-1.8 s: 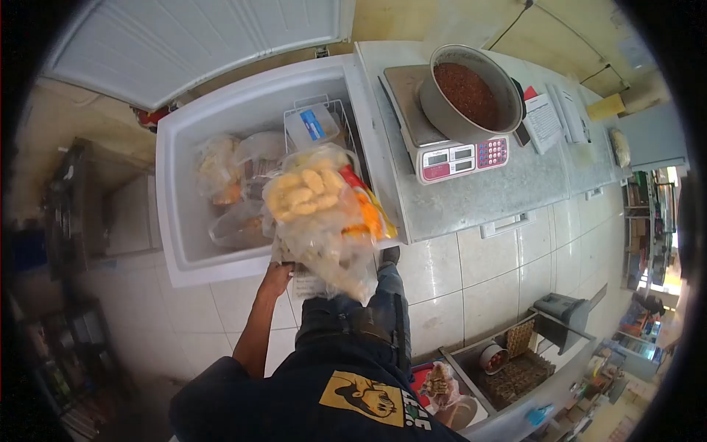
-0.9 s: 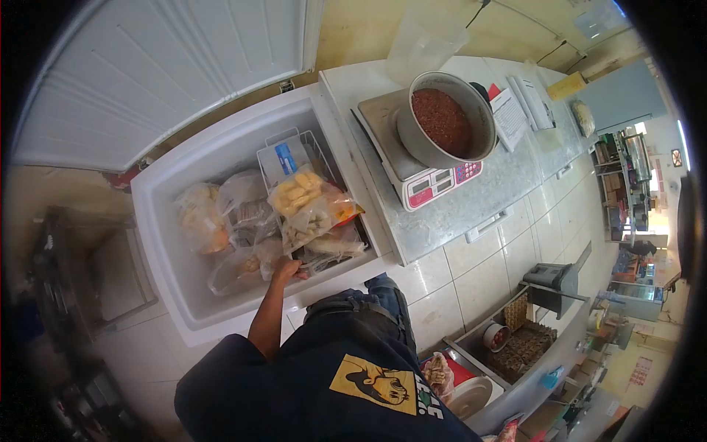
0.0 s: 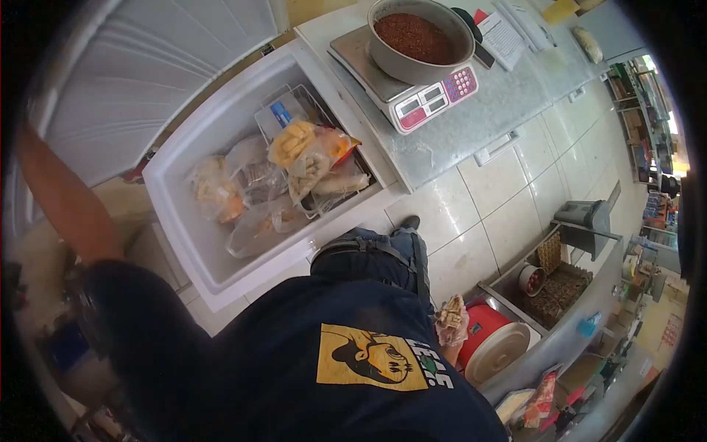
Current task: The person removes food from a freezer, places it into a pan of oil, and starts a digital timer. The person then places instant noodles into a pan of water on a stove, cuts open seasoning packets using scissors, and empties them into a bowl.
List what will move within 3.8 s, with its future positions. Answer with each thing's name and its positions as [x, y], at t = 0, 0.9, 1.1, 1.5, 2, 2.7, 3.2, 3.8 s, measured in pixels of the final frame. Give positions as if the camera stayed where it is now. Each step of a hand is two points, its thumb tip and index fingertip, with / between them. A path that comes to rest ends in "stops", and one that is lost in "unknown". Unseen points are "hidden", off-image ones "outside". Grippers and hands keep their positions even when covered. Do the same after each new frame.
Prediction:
white chest freezer lid: [138, 72] [272, 185] [277, 179] [277, 179] hidden hidden hidden hidden
handful of frozen food pieces: [451, 320] [557, 291] [568, 274] [605, 267] [626, 234] [650, 213] [642, 240] [640, 290]
right hand: [465, 304]/[459, 298] [560, 286]/[553, 274] [569, 265]/[560, 260] [604, 268]/[601, 261] [623, 241]/[622, 233] [647, 220]/[647, 216] [638, 244]/[638, 244] [636, 293]/[636, 294]

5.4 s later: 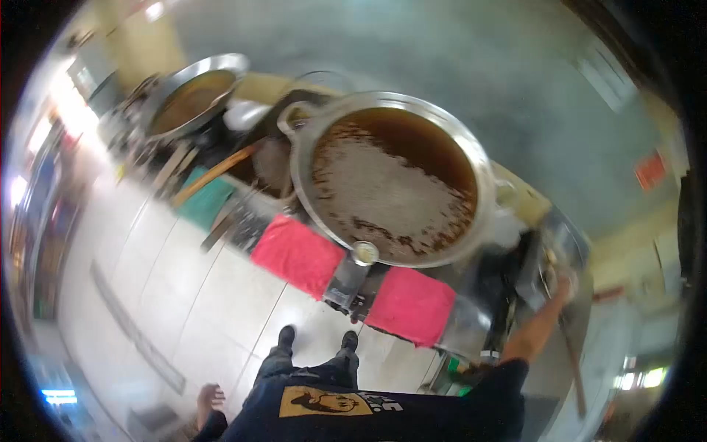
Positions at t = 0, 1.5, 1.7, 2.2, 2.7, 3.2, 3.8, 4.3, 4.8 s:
fine mesh metal skimmer: hidden [263, 48] [377, 55] [449, 170] [384, 182] [333, 150] [267, 113] [251, 165] [277, 169]
left hand: [209, 383]/[217, 389] [190, 343]/[195, 343] [199, 347]/[204, 349] [238, 279]/[242, 272] [229, 282]/[236, 270] [203, 293]/[204, 291] [189, 354]/[193, 357] [167, 343]/[171, 346] [207, 326]/[209, 329]
right hand: [561, 263]/[564, 268] [200, 199]/[224, 186] [355, 184]/[380, 176] [455, 258]/[459, 266] [409, 243]/[414, 254] [377, 226]/[384, 243] [250, 241]/[258, 242] [238, 242]/[245, 238] [466, 399]/[468, 395]

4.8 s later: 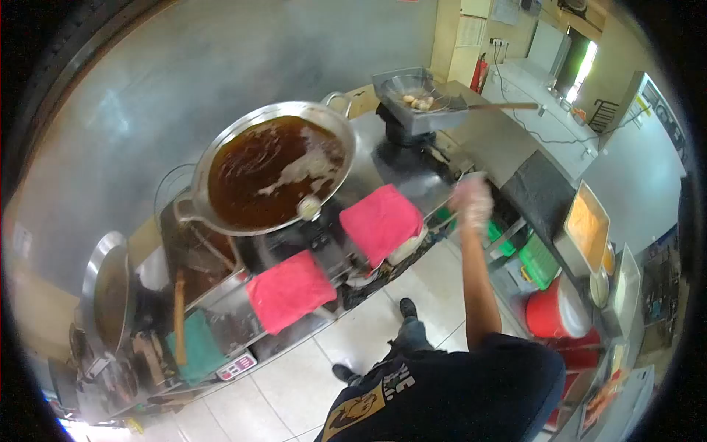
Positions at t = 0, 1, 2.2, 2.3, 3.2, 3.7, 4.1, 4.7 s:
handful of frozen food pieces: [419, 102] [417, 75] [310, 159] [311, 160] hidden hidden hidden hidden
wire strainer with wooden handle: [458, 108] [471, 77] [375, 119] [372, 123] [367, 113] stops
left hand: [311, 413]/[315, 413] [396, 381]/[397, 381] [428, 384]/[424, 384] [441, 381]/[439, 381] [397, 334]/[395, 336] [342, 276]/[341, 280] [344, 275]/[348, 278] [397, 330]/[390, 337]
right hand: [460, 183]/[459, 182] [541, 76]/[531, 76] [447, 57]/[431, 63] [441, 56]/[427, 63] [435, 93]/[421, 89] [477, 260]/[474, 259] [480, 359]/[475, 365] [489, 329]/[485, 341]

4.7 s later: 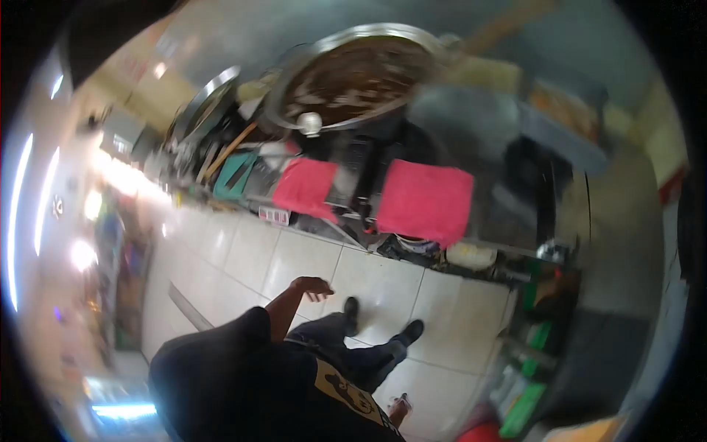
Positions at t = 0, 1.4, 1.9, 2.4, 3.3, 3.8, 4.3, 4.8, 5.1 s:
white digital timer: hidden [186, 441] outside outside outside outside outside outside outside
left hand: [334, 292]/[331, 293] [233, 378]/[240, 381] outside outside outside outside outside outside outside
right hand: [411, 393]/[398, 396] [183, 296]/[188, 297] [181, 362]/[185, 360] [177, 350]/[181, 346] [177, 353]/[181, 350] [177, 355]/[182, 351] [183, 344]/[187, 341] [182, 338]/[186, 337] [188, 334]/[191, 331]

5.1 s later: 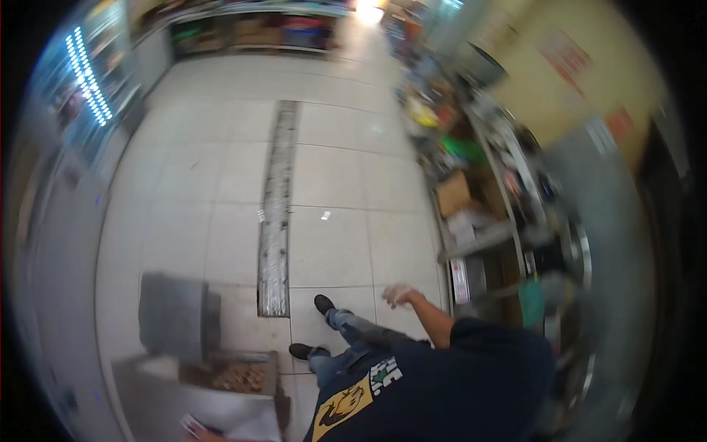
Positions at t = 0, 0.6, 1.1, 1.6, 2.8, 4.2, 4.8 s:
white instant noodle packet: hidden [505, 166] [505, 166] [505, 166] [535, 163] [543, 150] [541, 146]
pink-handled scissors: hidden [507, 183] [507, 183] [503, 180] [527, 161] stops
left hand: [189, 422]/[183, 426] [361, 234]/[355, 232] [376, 150]/[370, 152] [490, 128]/[486, 129] [535, 159]/[544, 153] [549, 154]/[550, 142] [550, 148]/[549, 137]
right hand: [385, 303]/[382, 298] [458, 237]/[450, 237] [498, 171]/[491, 175] [505, 179]/[504, 181] [544, 160]/[543, 163] [552, 147]/[554, 147] [552, 146]/[554, 146]

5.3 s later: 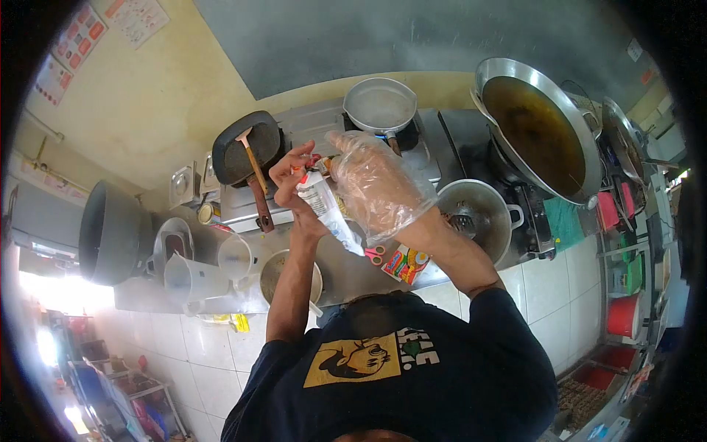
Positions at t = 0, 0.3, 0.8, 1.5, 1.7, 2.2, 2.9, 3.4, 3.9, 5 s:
white instant noodle packet: [325, 204] [335, 198] [332, 187] [332, 186] [329, 193] [368, 99] [377, 96] [382, 86] [387, 86] [300, 129]
seasoning sachets: hidden hidden [349, 178] [349, 172] [360, 164] [370, 241] [370, 242] [369, 248] [369, 251] [361, 249]
left hand: [340, 177]/[302, 170] [359, 189]/[316, 162] [362, 196]/[315, 167] [360, 200]/[312, 169] [360, 203]/[312, 174] [365, 112]/[364, 71] [369, 94]/[375, 73] [371, 83]/[379, 66] [366, 79]/[397, 62] [308, 167]/[279, 118]
right hand: [354, 203]/[348, 180] [345, 180]/[347, 170] [347, 171]/[343, 155] [352, 170]/[352, 159] [373, 165]/[376, 159] [366, 240]/[368, 237] [366, 240]/[373, 242] [368, 249]/[376, 248] [374, 253]/[376, 251] [375, 263]/[379, 259]

